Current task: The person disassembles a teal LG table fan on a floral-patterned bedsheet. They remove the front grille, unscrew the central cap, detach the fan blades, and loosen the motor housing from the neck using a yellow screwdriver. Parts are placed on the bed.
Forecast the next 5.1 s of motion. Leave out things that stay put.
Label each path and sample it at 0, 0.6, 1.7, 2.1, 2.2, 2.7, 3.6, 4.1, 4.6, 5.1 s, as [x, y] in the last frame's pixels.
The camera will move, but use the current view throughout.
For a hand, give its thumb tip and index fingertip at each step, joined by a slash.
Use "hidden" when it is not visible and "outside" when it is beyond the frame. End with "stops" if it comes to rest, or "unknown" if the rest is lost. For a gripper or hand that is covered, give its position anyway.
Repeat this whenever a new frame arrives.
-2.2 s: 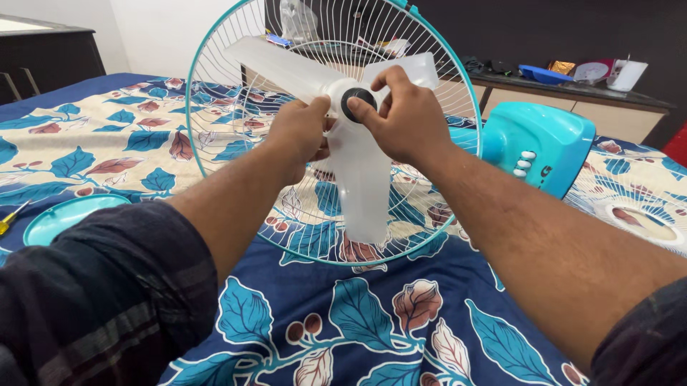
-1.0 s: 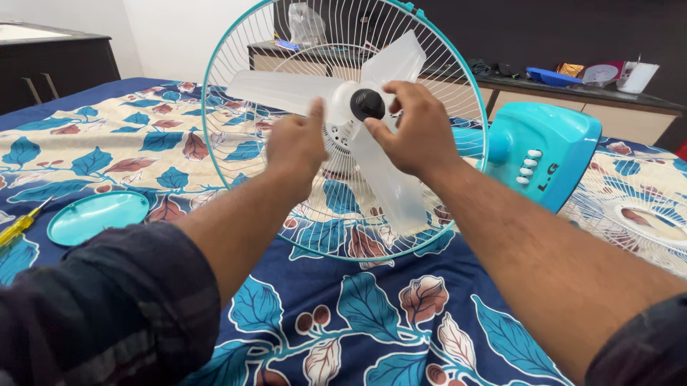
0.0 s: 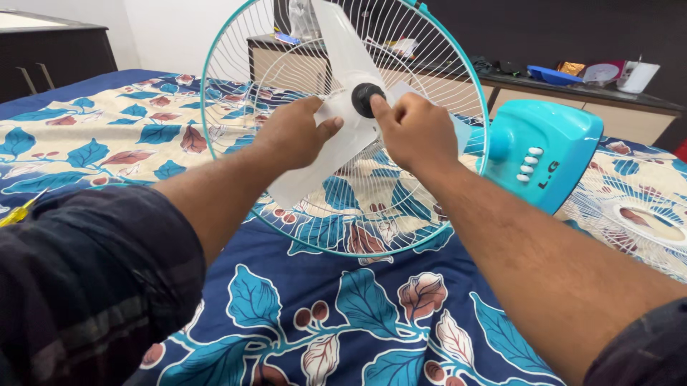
translucent white three-blade propeller: [356, 108] [355, 112] [355, 109] [361, 110] [361, 110] [359, 109] [363, 114] stops
teal table fan with rear grille: [413, 139] [413, 139] [413, 139] [413, 139] [413, 139] [413, 139] [413, 139] [412, 145] [427, 151] [427, 151]
left hand: [339, 119]/[317, 103] [342, 123]/[323, 111] [345, 129]/[324, 123] [353, 144]/[335, 141] [353, 144]/[335, 142] [354, 151]/[335, 150] [270, 171]/[218, 136] [248, 195]/[231, 173] [250, 172]/[217, 147] [352, 171]/[350, 146]
right hand: [378, 105]/[398, 125] [358, 99]/[393, 117] [355, 92]/[383, 103] [360, 110]/[387, 103] [364, 111]/[388, 105] [368, 95]/[389, 125] [453, 183]/[467, 189] [448, 209]/[446, 216] [465, 189]/[505, 178] [388, 125]/[372, 84]

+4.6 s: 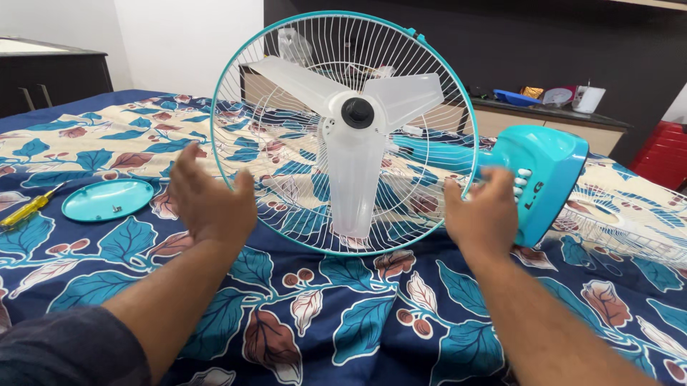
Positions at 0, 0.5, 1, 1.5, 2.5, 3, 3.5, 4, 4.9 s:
left hand: [255, 170]/[226, 148] [344, 170]/[343, 150] [343, 170]/[338, 146] [343, 171]/[337, 146] [340, 169]/[338, 148] [340, 162]/[331, 139] [341, 157]/[338, 134] [337, 150]/[335, 136] [340, 133]/[339, 137]
right hand: [443, 186]/[477, 176] [374, 129]/[360, 95] [356, 120]/[379, 107] [362, 133]/[374, 100] [361, 115]/[350, 92] [366, 123]/[370, 94] [362, 116]/[370, 93] [361, 121]/[374, 110] [358, 120]/[364, 110]

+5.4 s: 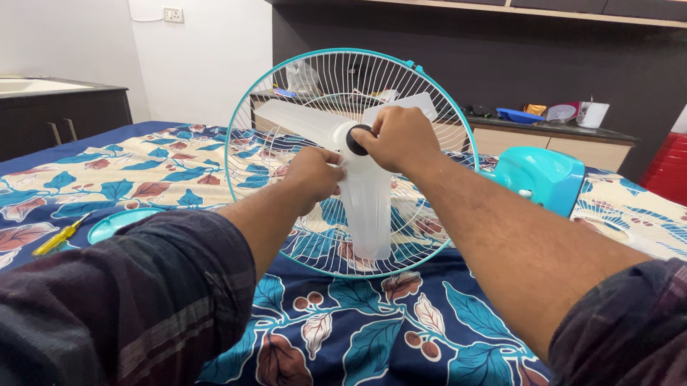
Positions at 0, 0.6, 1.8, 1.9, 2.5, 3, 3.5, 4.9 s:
black round blade cap: [360, 139] [359, 139] [401, 183] [398, 183] [390, 181] [408, 181] [358, 184] [174, 249]
translucent white three-blade propeller: [355, 145] [355, 145] [362, 138] [362, 139] [365, 134] [373, 130] [308, 105] outside
left hand: [344, 174]/[343, 165] [344, 173]/[342, 167] [360, 136]/[357, 154] [360, 134]/[357, 152] [367, 129]/[355, 143] [376, 127]/[366, 132] [303, 110]/[306, 108] outside
right hand: [361, 139]/[378, 139] [357, 144]/[366, 128] [385, 147]/[378, 164] [379, 149]/[375, 164] [375, 156]/[370, 157] [393, 150]/[384, 152] [337, 182]/[325, 168] [157, 266]/[162, 249]

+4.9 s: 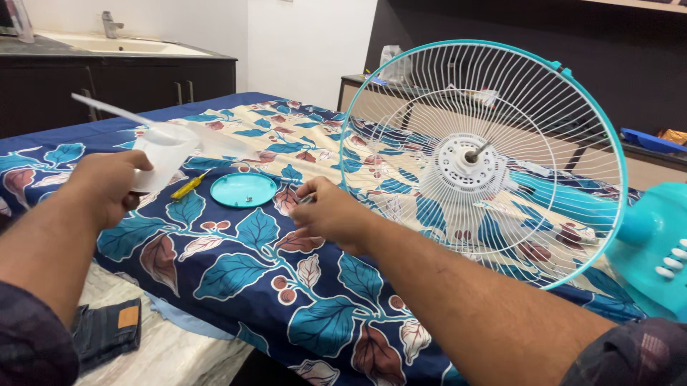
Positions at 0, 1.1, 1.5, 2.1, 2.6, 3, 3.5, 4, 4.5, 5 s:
black round blade cap: [307, 200] [212, 196] [222, 201] [227, 196] stops
translucent white three-blade propeller: [166, 145] [259, 140] stops
white plastic grille lock nut: [467, 159] [467, 159] [467, 159] [467, 159] [467, 159] [467, 159] [478, 144] stops
left hand: [149, 161]/[148, 170] [223, 206]/[219, 188] [239, 210]/[227, 185] [361, 148]/[358, 129] [456, 164]/[451, 139] [455, 163]/[452, 125] [460, 194]/[454, 135] [465, 195]/[457, 137] [467, 195]/[452, 146] [463, 191]/[451, 144]
right hand: [291, 212]/[293, 200] [272, 240]/[276, 214] [282, 241]/[287, 216] [377, 178]/[383, 166] [500, 198]/[511, 187] [484, 188]/[501, 171] [467, 168]/[489, 142] [473, 170]/[491, 146] [482, 170]/[490, 143] [480, 162]/[490, 143]

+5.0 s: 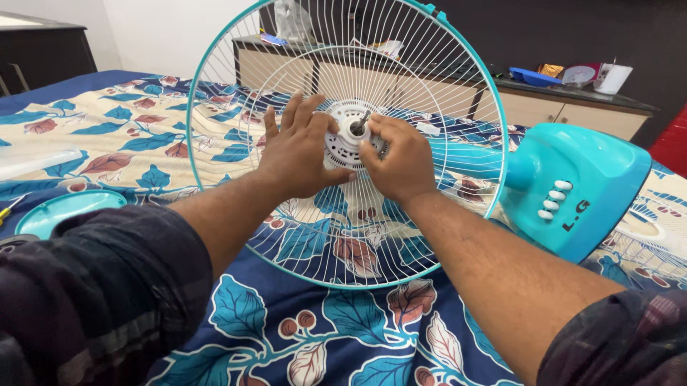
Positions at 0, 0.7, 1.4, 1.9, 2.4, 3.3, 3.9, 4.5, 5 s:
left hand: [350, 182]/[330, 131] [350, 193]/[366, 110] [350, 192]/[363, 109] [354, 186]/[342, 119] [270, 121]/[227, 93] [197, 157]/[236, 142] stops
right hand: [362, 148]/[370, 126] [341, 140]/[379, 132] [338, 132]/[373, 130] [353, 152]/[372, 122] [339, 139]/[379, 126] [357, 144]/[371, 110] [347, 148]/[362, 123] [343, 148]/[375, 126] [347, 151]/[364, 125]

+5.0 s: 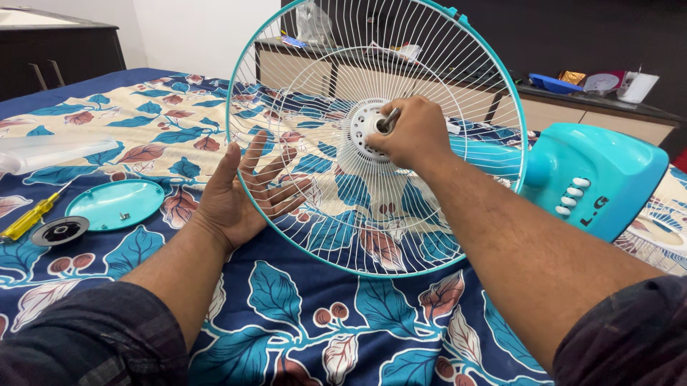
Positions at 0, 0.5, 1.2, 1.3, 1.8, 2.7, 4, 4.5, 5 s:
right hand: [369, 143]/[386, 118] [378, 142]/[381, 113] [363, 131]/[392, 123] [365, 136]/[386, 119] [379, 138]/[392, 97] [378, 139]/[379, 112] [360, 134]/[391, 118] [383, 139]/[368, 116] [372, 151]/[376, 120]

